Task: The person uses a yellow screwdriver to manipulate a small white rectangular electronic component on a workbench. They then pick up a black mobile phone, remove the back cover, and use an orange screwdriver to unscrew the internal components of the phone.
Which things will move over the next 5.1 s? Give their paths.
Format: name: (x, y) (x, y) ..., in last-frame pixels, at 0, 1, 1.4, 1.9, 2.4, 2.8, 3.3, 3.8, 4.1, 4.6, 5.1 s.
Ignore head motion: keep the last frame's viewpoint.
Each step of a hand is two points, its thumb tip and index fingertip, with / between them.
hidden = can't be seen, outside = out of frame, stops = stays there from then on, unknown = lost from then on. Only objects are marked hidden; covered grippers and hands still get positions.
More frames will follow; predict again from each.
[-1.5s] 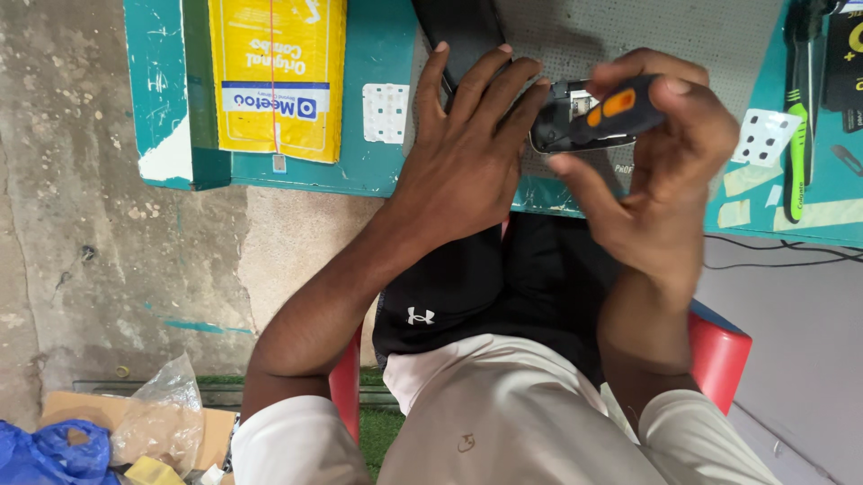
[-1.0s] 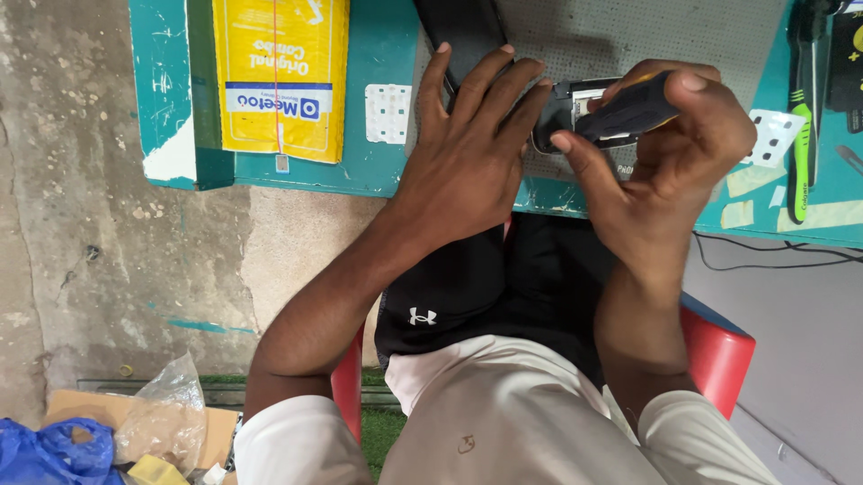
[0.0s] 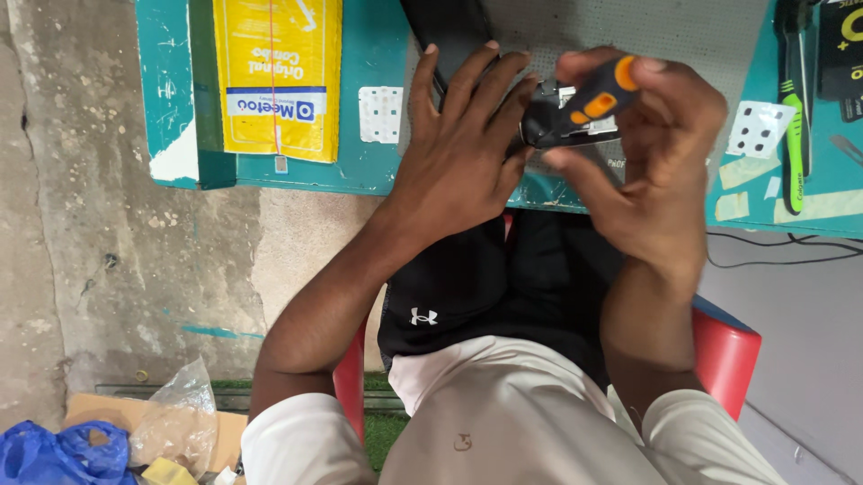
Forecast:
black and orange screwdriver: (591, 102) (740, 112) (747, 118) (752, 96) (686, 39) (753, 116) (736, 141) (724, 146) (723, 123) (686, 111) (691, 99)
black phone body with open back: (558, 112) (570, 98) (577, 93) (578, 90) (563, 113) stops
left hand: (526, 154)/(522, 84) (539, 158)/(507, 111) (540, 170)/(544, 127) (538, 164)/(543, 103) (539, 197)/(555, 173) (548, 163)/(545, 99) (541, 149)/(540, 100) stops
right hand: (541, 151)/(639, 70) (695, 113)/outside (694, 122)/outside (683, 115)/(860, 93) (660, 46)/outside (690, 121)/outside (665, 141)/(842, 152) (657, 148)/(830, 158) (644, 131)/(819, 109) (637, 127)/(730, 85) (633, 130)/(743, 60)

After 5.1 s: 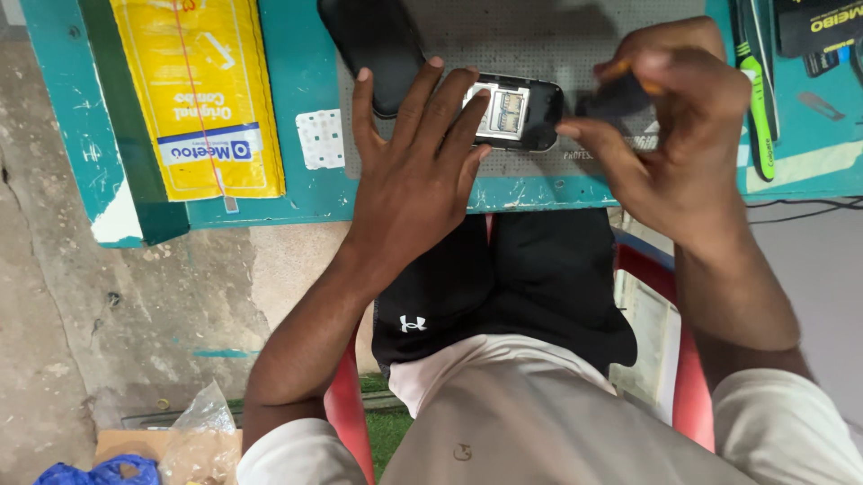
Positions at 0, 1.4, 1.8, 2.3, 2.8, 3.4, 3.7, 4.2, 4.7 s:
black and orange screwdriver: (614, 98) (623, 82) (628, 84) (641, 84) (611, 106) (616, 116) (603, 124) (619, 124) (615, 111)
right hand: (570, 132)/(647, 59) (599, 131)/(660, 51) (593, 135)/(677, 56) (589, 133)/(680, 50) (574, 146)/(635, 84) (588, 163)/(652, 93) (588, 166)/(645, 103) (575, 164)/(654, 100) (585, 154)/(655, 89)

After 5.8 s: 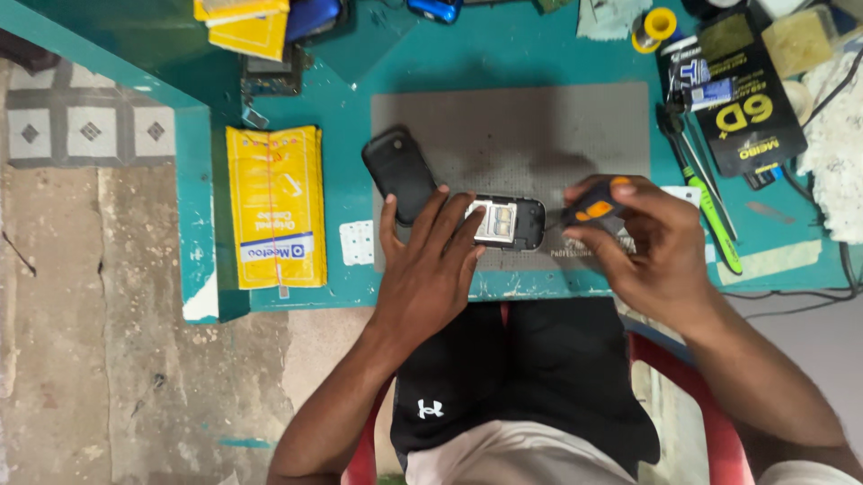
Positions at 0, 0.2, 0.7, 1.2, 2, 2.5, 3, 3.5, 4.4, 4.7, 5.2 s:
black and orange screwdriver: (591, 206) (586, 209) (594, 199) (601, 202) (585, 209) (587, 213) (591, 205) (585, 209) (593, 202) (595, 222) (579, 228)
right hand: (574, 239)/(613, 187) (577, 244)/(609, 193) (560, 235)/(630, 177) (579, 225)/(628, 176) (569, 233)/(605, 191) (558, 240)/(611, 194) (566, 233)/(616, 190) (563, 244)/(602, 191) (561, 232)/(622, 181) (561, 244)/(634, 205) (548, 247)/(600, 209)

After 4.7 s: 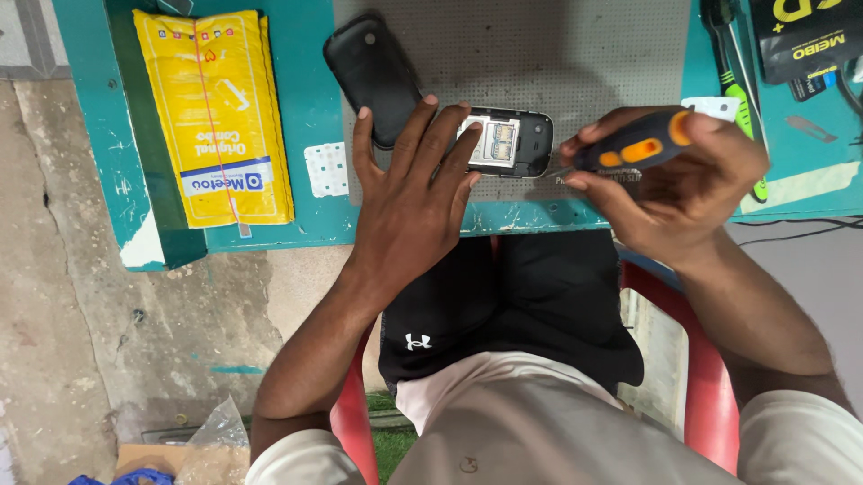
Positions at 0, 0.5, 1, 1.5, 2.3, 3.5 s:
black and orange screwdriver: (627, 147) (607, 156) (585, 162) (571, 181) (582, 171) (572, 157)
right hand: (577, 174)/(694, 123) (561, 178)/(648, 130) (554, 188)/(610, 142) (558, 204)/(573, 171) (556, 194)/(593, 144) (544, 191)/(582, 149)

